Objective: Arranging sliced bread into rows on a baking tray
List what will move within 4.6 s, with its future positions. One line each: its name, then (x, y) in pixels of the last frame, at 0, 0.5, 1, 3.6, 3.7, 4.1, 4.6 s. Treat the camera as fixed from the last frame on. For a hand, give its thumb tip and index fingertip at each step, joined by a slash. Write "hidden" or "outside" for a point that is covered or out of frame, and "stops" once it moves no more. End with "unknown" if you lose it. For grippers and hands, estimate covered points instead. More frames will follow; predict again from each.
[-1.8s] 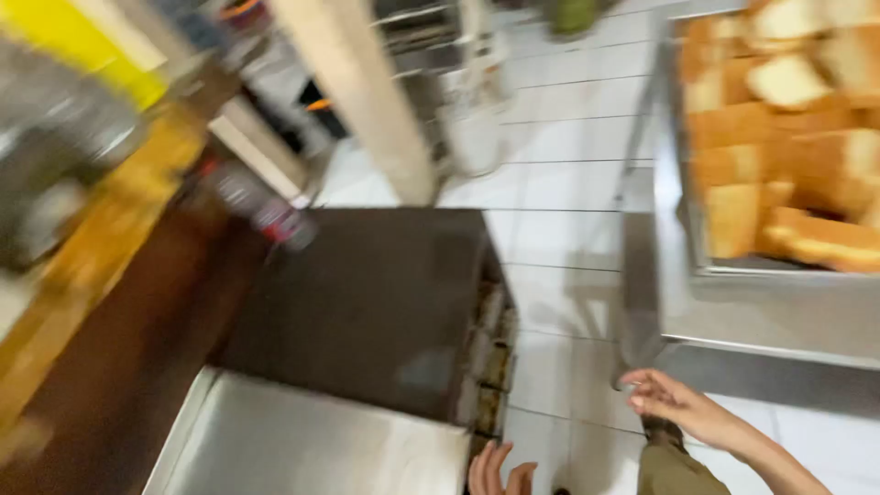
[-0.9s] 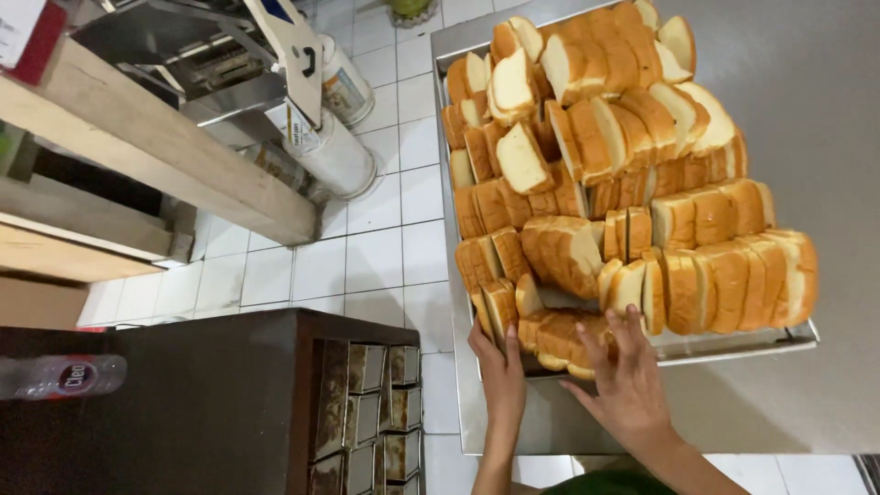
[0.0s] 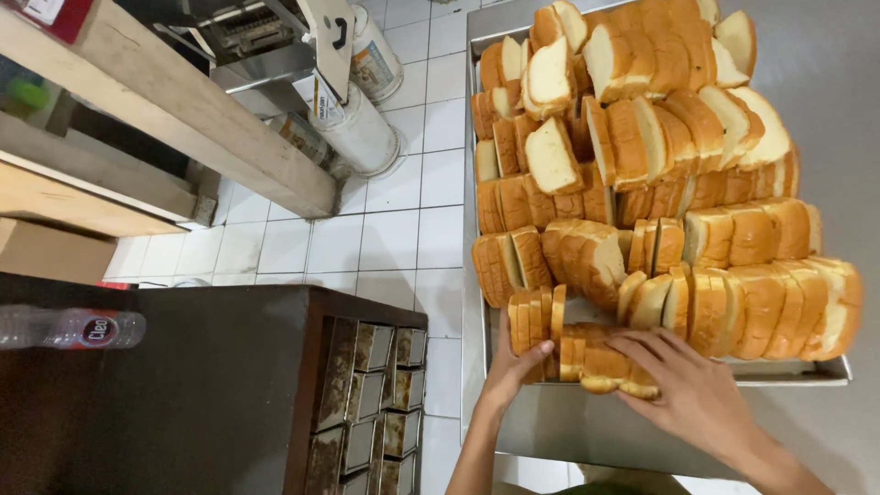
bunch of sliced bread: (577, 346) (405, 485) outside hidden hidden outside outside
left hand: (548, 342)/(520, 297) outside/(324, 474) outside unknown
right hand: (615, 394)/(613, 338) (464, 482)/(423, 444) outside (452, 395)/(448, 412) (499, 373)/(496, 384) (441, 358)/(438, 340) outside

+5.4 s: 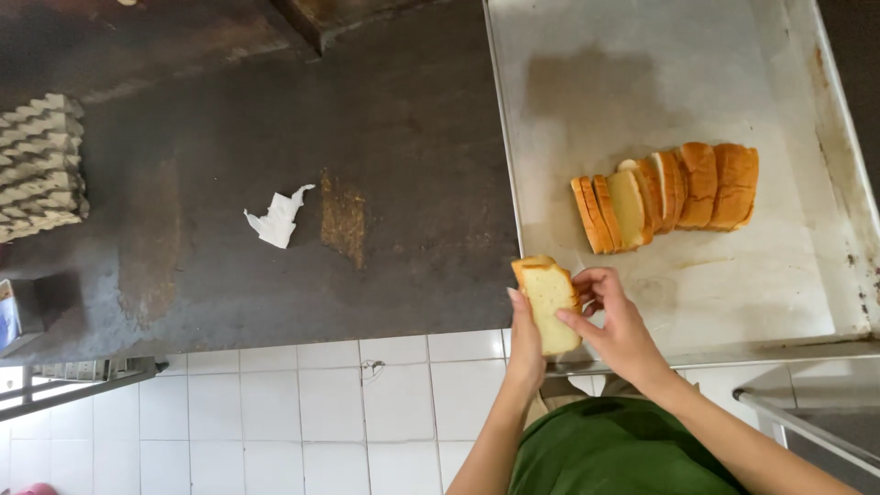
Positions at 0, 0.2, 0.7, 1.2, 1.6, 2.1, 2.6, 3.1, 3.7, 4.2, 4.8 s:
bread slice: (549, 305) (587, 287) (558, 321) (552, 307) stops
bread slice: (533, 267) (490, 295) (468, 300) (573, 293) (592, 317) (598, 305) stops
bread slice: hidden hidden hidden hidden hidden hidden (632, 303) (653, 304) (694, 299) (754, 278) (722, 281)
bread slice: hidden hidden hidden hidden hidden hidden (641, 308) (654, 305) (712, 315) (770, 291) (769, 272)
bread slice: hidden hidden hidden hidden hidden hidden hidden (641, 310) (698, 310) (738, 281) (752, 265)
left hand: (516, 285)/(538, 276) (476, 287)/(491, 274) (456, 294)/(459, 284) (557, 295)/(540, 258) (563, 340)/(561, 286) (575, 351)/(581, 304) (568, 344)/(578, 301) (573, 337)/(590, 290) (643, 355)/(647, 277) (648, 316)/(654, 300) (613, 333)/(611, 269)
right hand: (563, 315)/(580, 272) (588, 307)/(591, 275) (572, 335)/(572, 289) (585, 303)/(596, 246) (598, 330)/(600, 287) (569, 234)/(596, 179) (639, 323)/(655, 288) (634, 324)/(661, 293) (744, 332)/(702, 324) (756, 306)/(764, 285) (656, 319)/(660, 269)

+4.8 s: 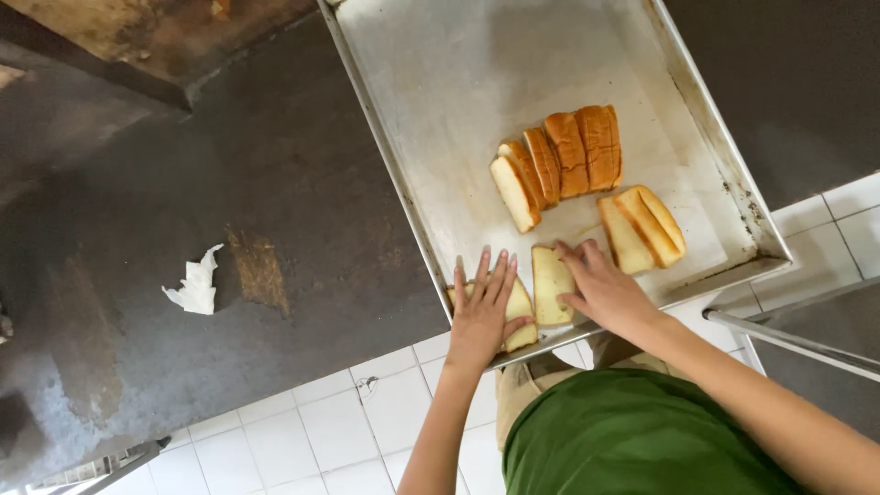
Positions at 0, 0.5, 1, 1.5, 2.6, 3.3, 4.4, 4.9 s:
bread slice: (656, 226) (656, 226) (672, 229) (632, 291) (585, 278) (574, 261) stops
bread slice: (626, 235) (626, 235) (626, 235) (626, 235) (626, 235) (622, 264) (628, 236) (628, 236)
left hand: (534, 319)/(517, 258) (561, 326)/(549, 261) (571, 323)/(553, 258) (570, 324)/(547, 257) (603, 312)/(574, 248) (613, 314)/(618, 252) (618, 311)/(621, 255) (637, 294)/(661, 255)
right hand: (570, 295)/(562, 245) (576, 293)/(562, 253) (666, 227)/(666, 190) (617, 285)/(590, 267) (608, 294)/(604, 281) (627, 297)/(618, 235) (687, 266)/(688, 237) (668, 264)/(647, 217)

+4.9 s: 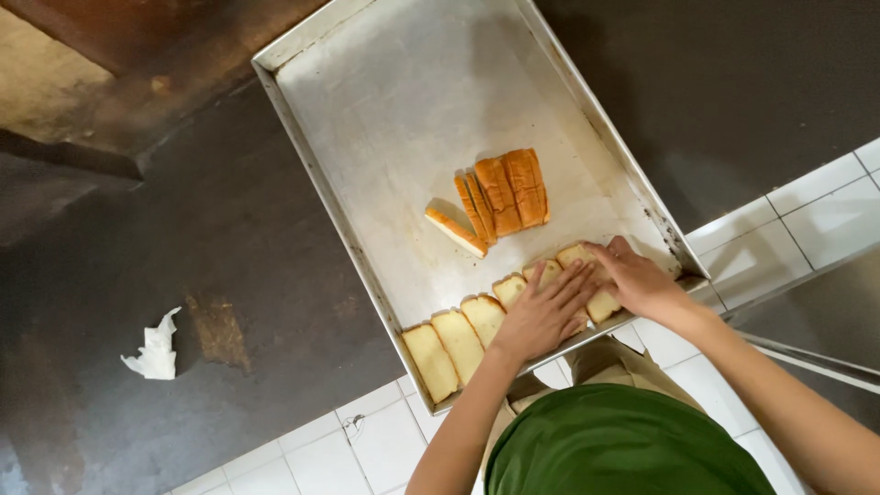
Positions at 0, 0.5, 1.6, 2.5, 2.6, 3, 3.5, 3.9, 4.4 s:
bread slice: (591, 281) (573, 263) stops
bread slice: (455, 231) (434, 239) (610, 261) (619, 267) stops
bread slice: hidden hidden hidden hidden hidden hidden (540, 176) (659, 241) (648, 249)
bread slice: hidden hidden hidden (418, 240) (407, 251) (401, 263) stops
left hand: (582, 321)/(597, 283) (579, 314)/(578, 289) (609, 313)/(622, 275) (635, 300)/(641, 264) (633, 301)/(644, 266) (642, 303)/(627, 282) (625, 304)/(621, 280) (619, 311)/(633, 269) (615, 311)/(628, 270)
right hand: (606, 290)/(581, 247) (461, 244)/(463, 230) (628, 277)/(607, 233) (445, 248)/(447, 219) (447, 253)/(443, 224) (537, 208)/(546, 173) (555, 198)/(564, 152) (681, 251)/(686, 221) (668, 269)/(669, 263)

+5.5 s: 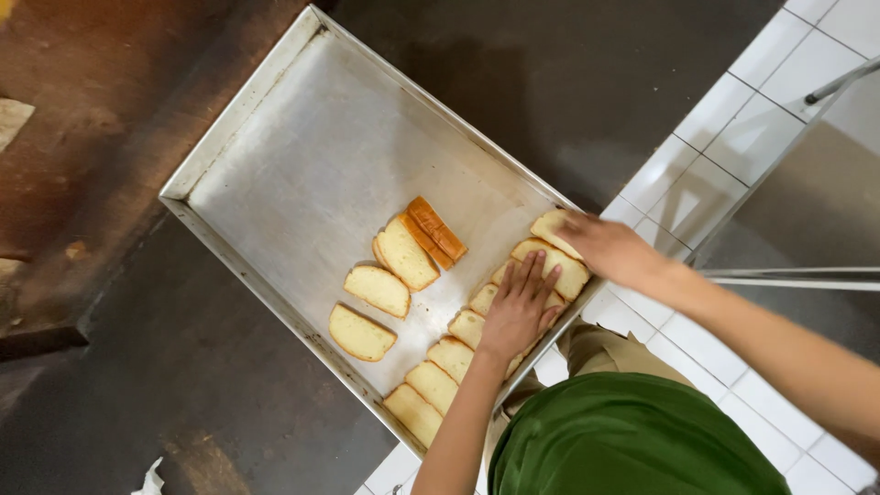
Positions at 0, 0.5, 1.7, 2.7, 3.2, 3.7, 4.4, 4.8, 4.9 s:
bunch of sliced bread: (419, 243) (419, 243) (419, 243) (419, 243) (419, 243) (419, 243) (385, 202) (389, 186) (385, 186)
bread slice: (362, 333) (362, 333) (363, 373) (357, 373) (346, 372) stops
bread slice: (378, 290) (378, 290) (378, 290) (381, 341) (369, 345) (353, 365) (331, 359) stops
left hand: (565, 309)/(560, 269) (577, 305)/(578, 269) (321, 425)/(308, 407) (356, 353)/(359, 330) (350, 358)/(356, 335) (358, 343)/(353, 312) (379, 214)/(352, 207) (365, 275)/(342, 248) (385, 304)/(365, 271)
right hand: (565, 244)/(553, 239) (563, 251)/(522, 233) (390, 374)/(368, 329) (394, 323)/(378, 291) (392, 317)/(374, 295) (418, 323)/(395, 295) (414, 201)/(415, 172) (418, 177)/(421, 144) (417, 172)/(418, 140)

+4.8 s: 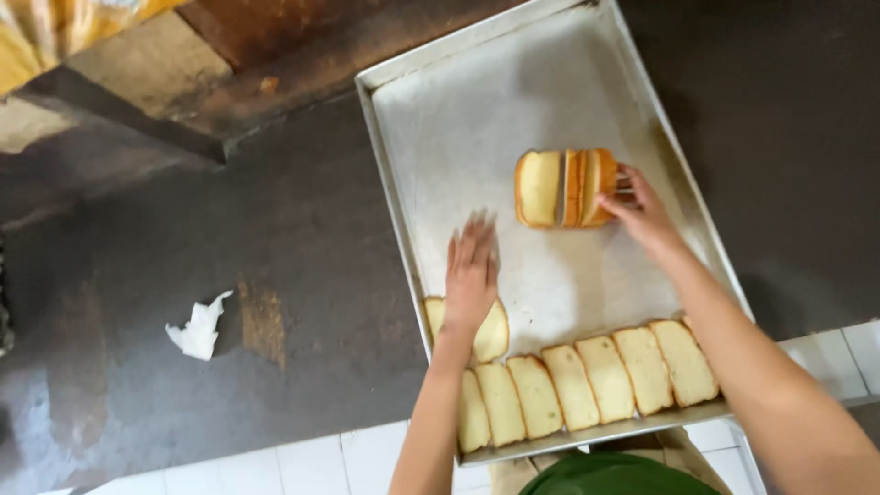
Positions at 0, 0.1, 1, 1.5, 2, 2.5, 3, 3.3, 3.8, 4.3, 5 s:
bread slice: (604, 186) (602, 185) (519, 322) (503, 324) stops
bread slice: (539, 188) (539, 188) (539, 188) (539, 188) (531, 182) (569, 300) (555, 303) stops
bread slice: hidden hidden hidden hidden hidden (531, 192) (531, 192) (531, 192) (529, 214) (601, 266) (590, 289)
left hand: (498, 257)/(496, 220) (498, 292)/(502, 253) (499, 320)/(486, 283) (525, 319)/(512, 278) (529, 322)/(520, 282) unknown
right hand: (596, 195)/(615, 164) (600, 190)/(617, 159) (538, 326)/(538, 275) (537, 311)/(532, 276) (527, 219)/(548, 170) (558, 283)/(555, 262) (566, 321)/(561, 271) (556, 273)/(549, 239) (552, 227)/(563, 180) (603, 281)/(603, 256) (592, 311)/(591, 255)

